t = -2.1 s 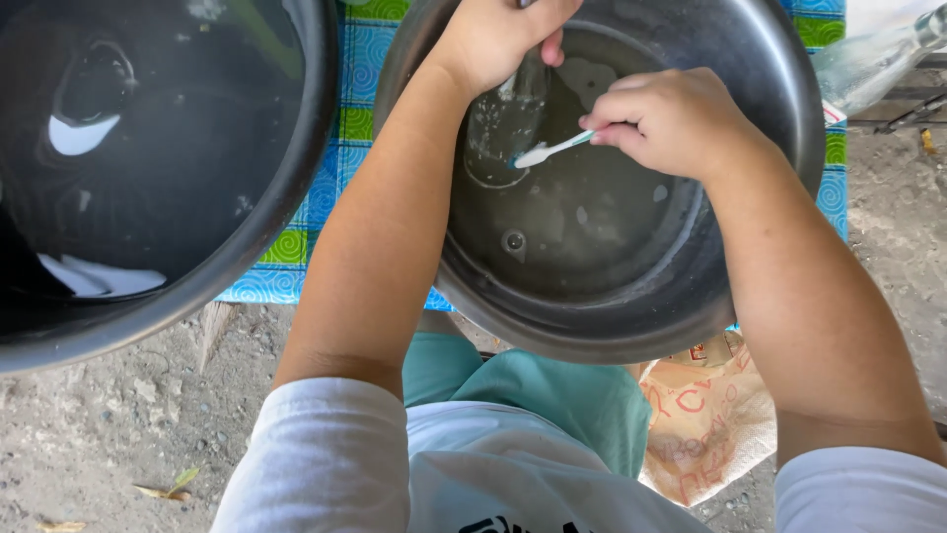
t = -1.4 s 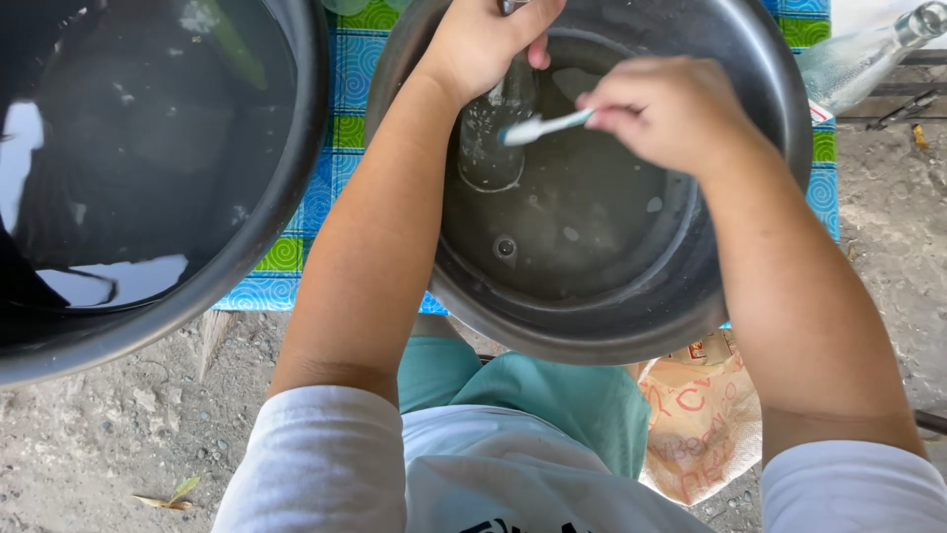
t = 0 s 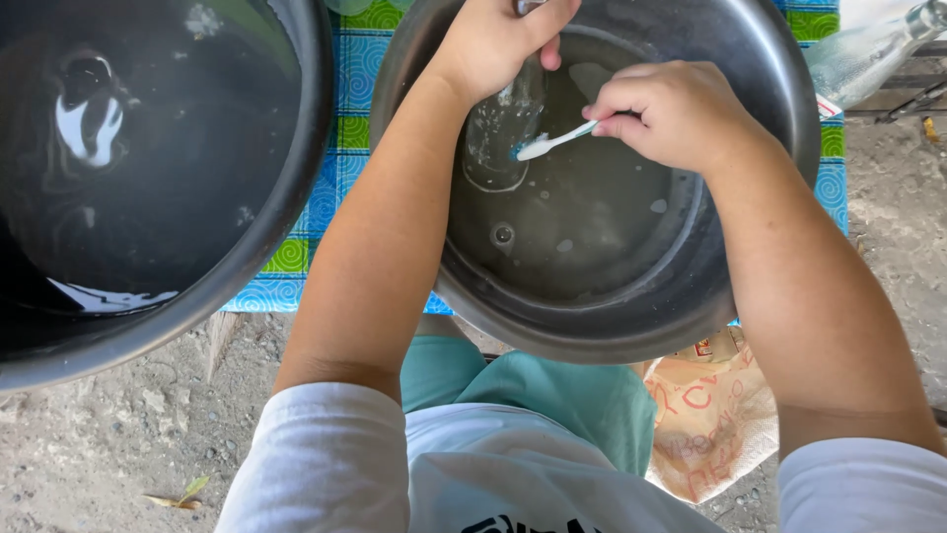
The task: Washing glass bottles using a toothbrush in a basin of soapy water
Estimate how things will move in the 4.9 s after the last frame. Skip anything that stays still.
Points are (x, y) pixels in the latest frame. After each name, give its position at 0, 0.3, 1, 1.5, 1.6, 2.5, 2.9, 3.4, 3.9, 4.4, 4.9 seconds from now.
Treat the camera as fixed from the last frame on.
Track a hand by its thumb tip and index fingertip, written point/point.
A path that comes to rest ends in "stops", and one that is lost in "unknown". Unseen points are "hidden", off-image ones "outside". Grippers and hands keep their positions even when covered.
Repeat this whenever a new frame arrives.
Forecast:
clear glass bottle: (505, 113) (504, 115) (512, 115) (521, 112) (520, 114) (527, 113) (526, 111) (528, 116) stops
white and teal toothbrush: (592, 126) (599, 118) (582, 128) (568, 171) (569, 167) (554, 159) (563, 128) (561, 159) (580, 128) (570, 139) (565, 143)
left hand: (565, 6)/(562, 33) (563, 9)/(562, 33) outside/(561, 37) (541, 7)/(540, 45) (541, 7)/(539, 47) (544, 1)/(540, 47) (543, 4)/(542, 47) (544, 6)/(542, 54) (542, 16)/(540, 54) (546, 13)/(547, 54) (549, 12)/(547, 61)
right hand: (607, 125)/(602, 117) (612, 118)/(608, 112) (591, 130)/(587, 122) (581, 170)/(584, 172) (585, 161)/(590, 165) (564, 163)/(568, 164) (567, 127)/(581, 125) (571, 161)/(577, 164) (584, 131)/(596, 123) (578, 136)/(593, 136) (570, 142)/(587, 141)

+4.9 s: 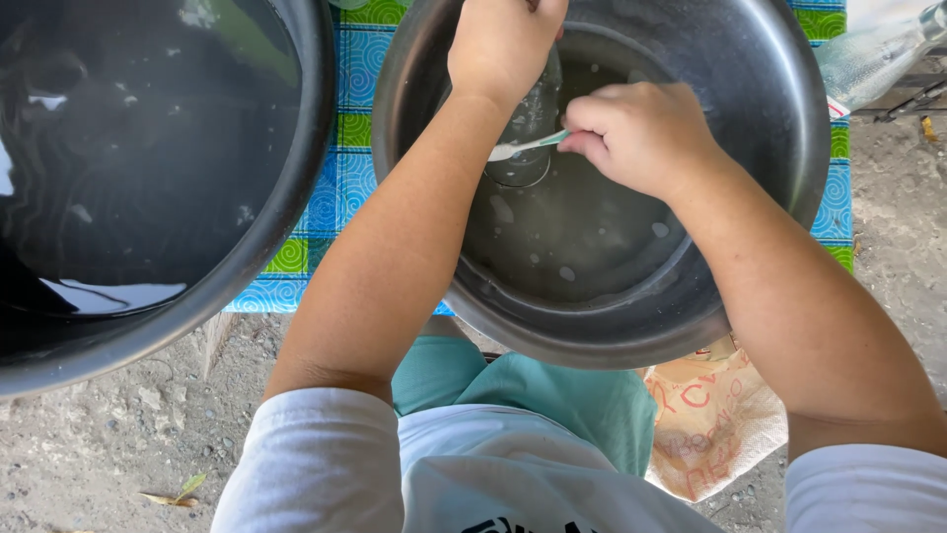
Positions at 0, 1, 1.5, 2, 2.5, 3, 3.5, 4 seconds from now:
white and teal toothbrush: (568, 136) (598, 103) (607, 101) (590, 127) (586, 135) (586, 127) (596, 114) (590, 128)
left hand: (553, 0)/(550, 52) outside/(545, 45) outside/(546, 42) outside/(543, 41) (541, 1)/(540, 42) outside/(528, 21) outside/(530, 16) outside/(533, 23)
right hand: (573, 135)/(591, 134) (595, 108)/(618, 103) (602, 105)/(628, 104) (594, 129)/(611, 127) (588, 139)/(610, 137) (585, 132)/(608, 126) (594, 119)/(621, 114) (594, 132)/(610, 125)

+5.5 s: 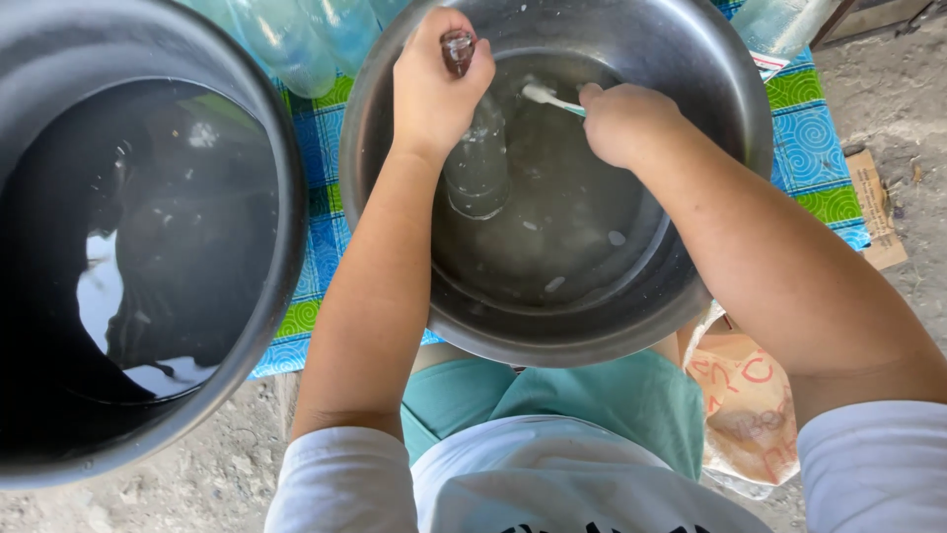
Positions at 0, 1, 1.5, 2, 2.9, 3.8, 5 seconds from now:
clear glass bottle: (476, 148) (459, 152) (460, 150) (464, 150) (464, 155) (460, 157) (445, 153)
white and teal toothbrush: (583, 111) (543, 131) (547, 161) (549, 133) (548, 150) (544, 146) (542, 164)
left hand: (482, 53)/(467, 44) (473, 57)/(479, 39) (475, 48)/(478, 39) (473, 47)/(472, 38) (474, 54)/(475, 46) (475, 65)/(476, 57) (460, 36)/(457, 44)
right hand: (602, 112)/(596, 98) (523, 135)/(551, 142) (501, 187)/(535, 189) (498, 149)/(538, 156) (500, 178)/(533, 172) (495, 161)/(532, 162) (508, 196)/(525, 187)

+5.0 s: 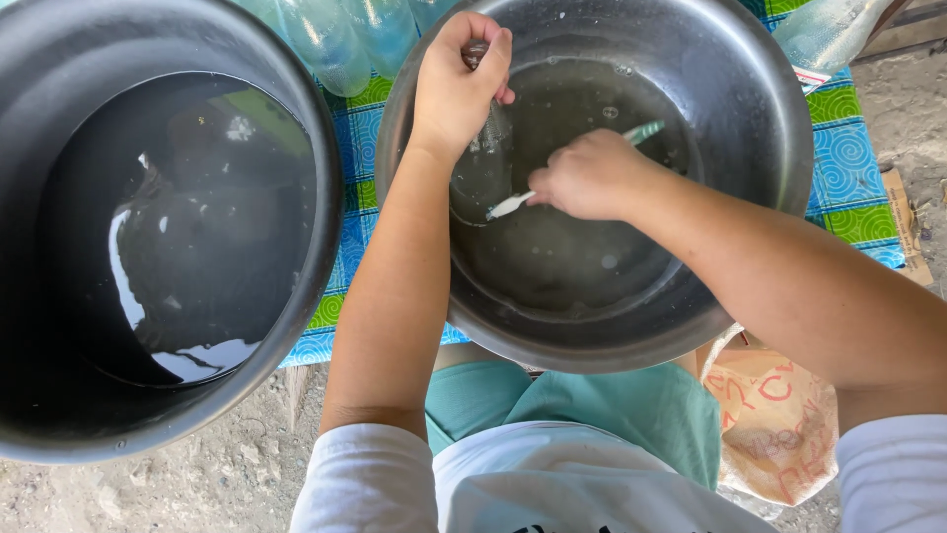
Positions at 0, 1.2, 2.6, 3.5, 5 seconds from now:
clear glass bottle: (482, 154) (490, 144) (520, 121) (522, 132) (525, 128)
white and teal toothbrush: (576, 169) (582, 154) (600, 77) (603, 137) (604, 161)
left hand: (505, 40)/(501, 47) (526, 61)/(527, 61) (524, 44)/(516, 11) (530, 52)/(507, 22) (531, 48)/(502, 26)
right hand: (539, 199)/(557, 191) (551, 181)/(562, 182) (587, 75)/(596, 68) (551, 136)/(574, 148) (544, 164)/(574, 173)

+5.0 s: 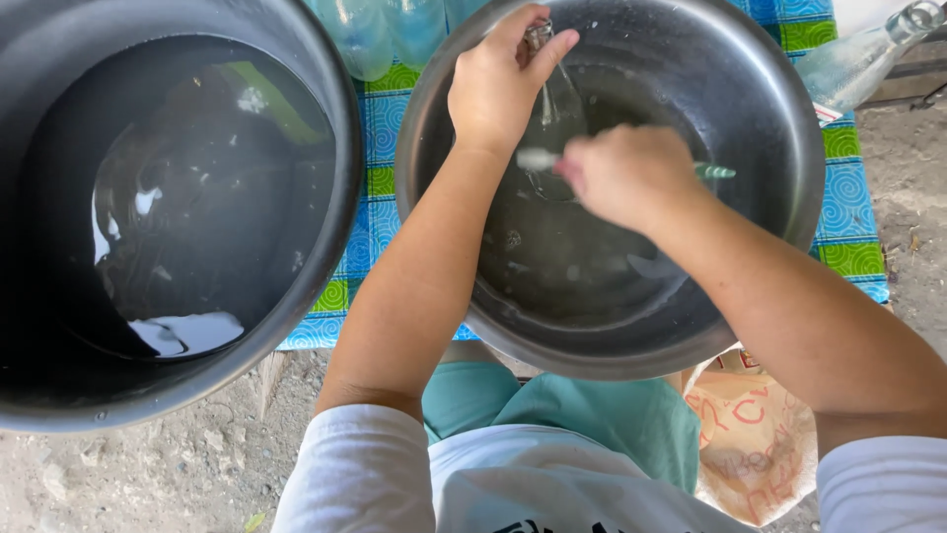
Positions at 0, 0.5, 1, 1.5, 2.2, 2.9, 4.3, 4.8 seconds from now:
white and teal toothbrush: (626, 164) (636, 148) (631, 164) (630, 176) (640, 156) (625, 155) (633, 143) (614, 150)
left hand: (571, 43)/(543, 19) (565, 42)/(532, 30) (558, 40)/(529, 29) (558, 34)/(526, 28) (585, 56)/(576, 40) (549, 33)/(515, 32) (556, 40)/(526, 30) (564, 44)/(540, 30)
right hand: (566, 161)/(594, 174) (573, 136)/(602, 148) (565, 172)/(598, 181) (576, 190)/(597, 200) (584, 169)/(605, 180) (576, 175)/(577, 179) (573, 153)/(589, 154) (562, 164)/(577, 168)

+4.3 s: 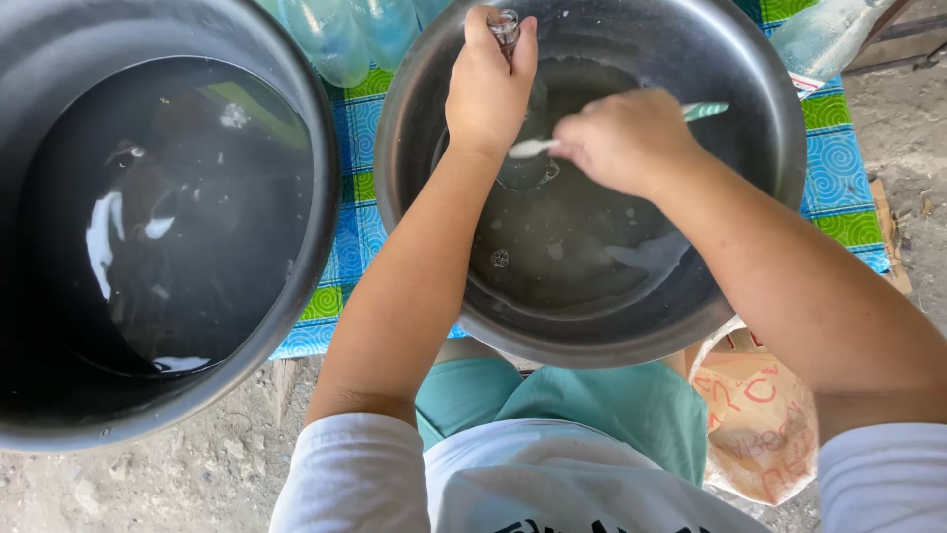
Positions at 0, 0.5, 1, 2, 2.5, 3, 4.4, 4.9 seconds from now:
clear glass bottle: (528, 121) (528, 118) (517, 118) (503, 131) (505, 131) (506, 137) (532, 128) (548, 198)
white and teal toothbrush: (618, 129) (600, 137) (606, 133) (596, 119) (598, 114) (589, 170) (665, 178) (692, 178)
left hand: (528, 31)/(499, 24) (537, 34)/(512, 23) (528, 34)/(507, 21) (525, 65)/(517, 54) (524, 61)/(518, 52) (525, 56)/(512, 64) (558, 181)/(510, 113) (594, 220)/(537, 191)
right hand: (558, 145)/(575, 144) (548, 156)/(564, 159) (560, 159)/(576, 158) (559, 142)/(562, 142) (565, 143)/(562, 143) (561, 198)/(570, 192) (658, 191)/(665, 192) (695, 216)/(684, 200)

